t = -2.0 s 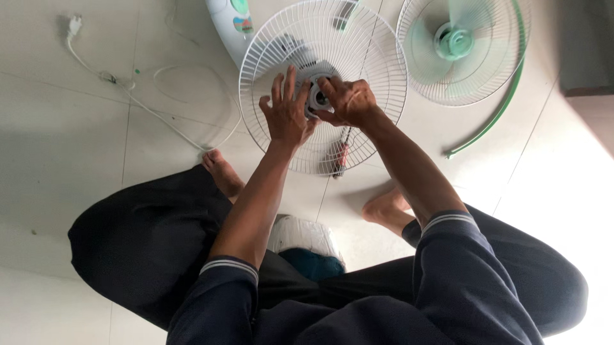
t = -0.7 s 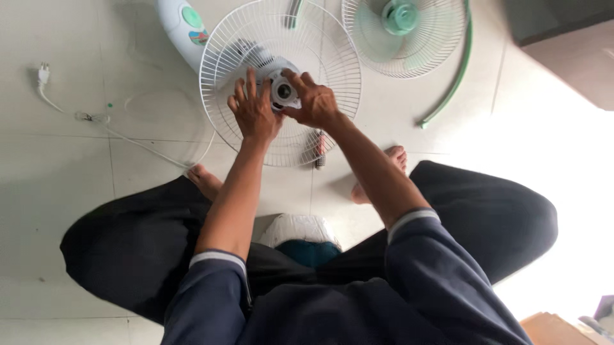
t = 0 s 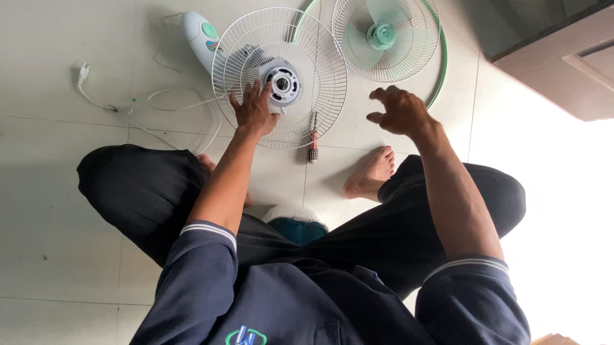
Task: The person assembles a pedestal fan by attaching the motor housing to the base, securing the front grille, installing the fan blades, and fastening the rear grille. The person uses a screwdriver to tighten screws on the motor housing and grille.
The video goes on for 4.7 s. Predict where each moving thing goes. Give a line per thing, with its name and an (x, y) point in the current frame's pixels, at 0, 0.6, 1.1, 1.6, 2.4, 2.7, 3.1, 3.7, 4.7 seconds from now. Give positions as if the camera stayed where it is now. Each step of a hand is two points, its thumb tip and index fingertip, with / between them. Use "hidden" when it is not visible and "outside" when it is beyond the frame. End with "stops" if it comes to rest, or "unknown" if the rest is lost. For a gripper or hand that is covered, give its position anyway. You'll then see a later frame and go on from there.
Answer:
translucent green fan blade: (382, 35) (382, 35) (382, 35) (382, 35) (403, 16) (365, 1) (285, 57) (279, 71) (274, 72)
left hand: (277, 116)/(267, 82) (270, 100)/(264, 80) (285, 93)/(271, 64) (281, 96)/(272, 70) (282, 100)/(271, 71) (269, 89)/(264, 68) (239, 74)/(239, 61) (260, 84)/(260, 80) (268, 93)/(258, 88)
right hand: (369, 117)/(374, 94) (366, 113)/(369, 92) (360, 110)/(364, 91) (373, 68)/(380, 68) (394, 43)/(394, 39) (365, 38)/(365, 33) (306, 83)/(301, 80) (301, 96)/(297, 93) (276, 87)/(280, 52)

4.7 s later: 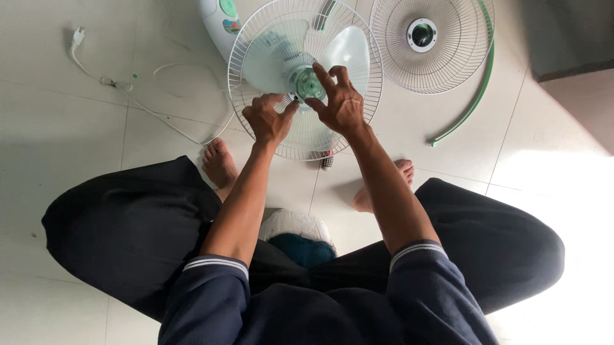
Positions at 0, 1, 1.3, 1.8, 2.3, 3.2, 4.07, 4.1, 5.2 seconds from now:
left hand: (297, 104)/(285, 96) (283, 105)/(273, 91) (251, 92)/(233, 73) (234, 81)/(245, 85) (232, 82)/(241, 77) (234, 84)/(239, 78) (234, 83)/(243, 83) stops
right hand: (308, 102)/(319, 63) (294, 102)/(314, 70) (302, 90)/(322, 76) (321, 129)/(336, 130) (326, 110)/(334, 88) (323, 130)/(327, 104) (330, 122)/(333, 117) (329, 117)/(335, 110) (337, 74)/(352, 49)

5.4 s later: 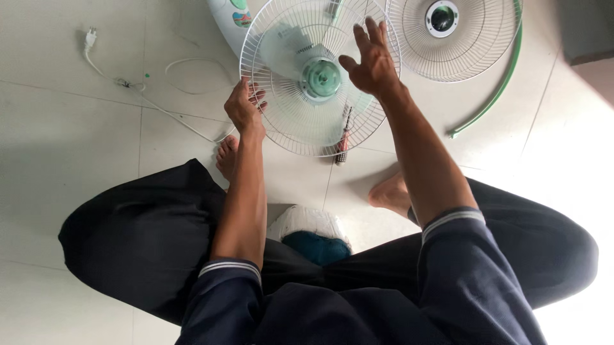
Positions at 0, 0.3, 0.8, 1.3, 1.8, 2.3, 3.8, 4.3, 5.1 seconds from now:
translucent green fan blade: (323, 78) (324, 78) (324, 79) (317, 83) (317, 83) (319, 80) (328, 80) (318, 88) (318, 97)
left hand: (242, 82)/(249, 79) (242, 81)/(250, 78) (243, 84)/(249, 76) (307, 115)/(303, 111) (335, 129)/(305, 101) (327, 114)/(307, 97) (326, 122)/(302, 103) (329, 134)/(303, 113) (335, 125)/(306, 113)
right hand: (341, 61)/(358, 24) (346, 91)/(365, 109) (347, 102)/(360, 91) (324, 99)/(312, 68) (325, 101)/(314, 69) (326, 105)/(310, 68) (332, 100)/(341, 53) (445, 75)/(463, 55) (440, 32)/(447, 17)

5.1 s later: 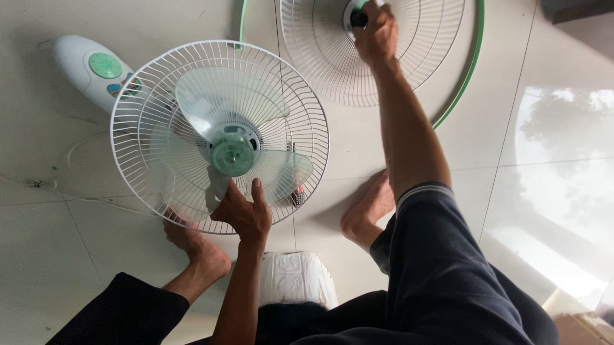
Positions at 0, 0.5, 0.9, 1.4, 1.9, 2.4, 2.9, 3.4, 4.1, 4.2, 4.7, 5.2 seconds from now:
translucent green fan blade: (232, 155) (244, 156) (248, 147) (239, 144) (243, 143) (236, 146) (239, 142) stops
black blade cap knob: (359, 17) (356, 32) (366, 16) (236, 171) (255, 152) (229, 166) (236, 158) (230, 162) (233, 160) (232, 158) (236, 157) (235, 153)
left hand: (259, 182)/(226, 175) (264, 183)/(236, 173) (271, 181)/(238, 171) (271, 187)/(239, 168) (280, 189)/(242, 164) (285, 189)/(241, 164) stops
right hand: (359, 27)/(362, 9) (354, 44)/(366, 26) (374, 25)/outside (249, 169)/(230, 163) (260, 160)/(247, 143) (242, 166)/(218, 158) (242, 168)/(233, 151) (226, 174)/(228, 152) (239, 171)/(234, 147) (233, 167)/(232, 150) (244, 169)/(221, 141) (238, 161)/(233, 136)

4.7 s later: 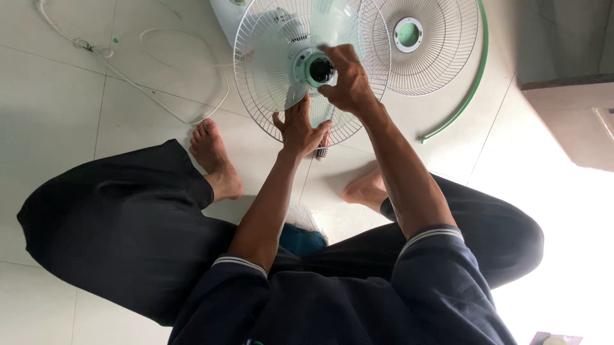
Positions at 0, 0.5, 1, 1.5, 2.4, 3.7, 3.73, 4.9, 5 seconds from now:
right hand: (321, 84)/(320, 49) (319, 76)/(328, 51) (314, 78)/(322, 60) (330, 80)/(314, 62) (317, 77)/(322, 61) (320, 81)/(332, 70) (324, 78)/(327, 70) (322, 80)/(326, 53) (316, 81)/(325, 67)

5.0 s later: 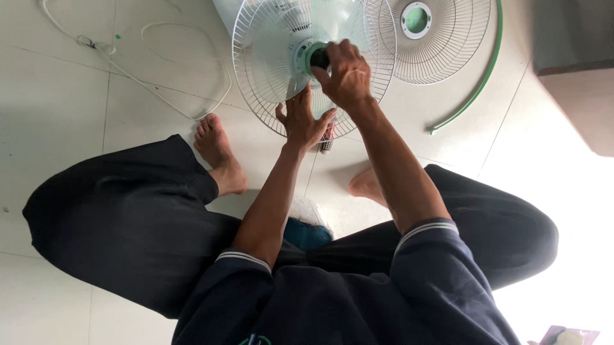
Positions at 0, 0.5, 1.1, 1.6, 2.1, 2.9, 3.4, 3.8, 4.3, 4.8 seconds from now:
left hand: (335, 113)/(304, 81) (327, 104)/(303, 80) (299, 76)/(304, 79) (298, 75)/(301, 74) (299, 75)/(301, 75) (301, 73)/(304, 78) (298, 74)/(305, 80) (301, 69)/(301, 68) (301, 73)/(308, 78) (302, 74)/(307, 80)
right hand: (318, 71)/(328, 56) (328, 66)/(329, 34) (315, 72)/(321, 55) (324, 71)/(315, 60) (319, 64)/(327, 56) (308, 70)/(326, 57) (316, 75)/(315, 57) (310, 63)/(327, 51) stops

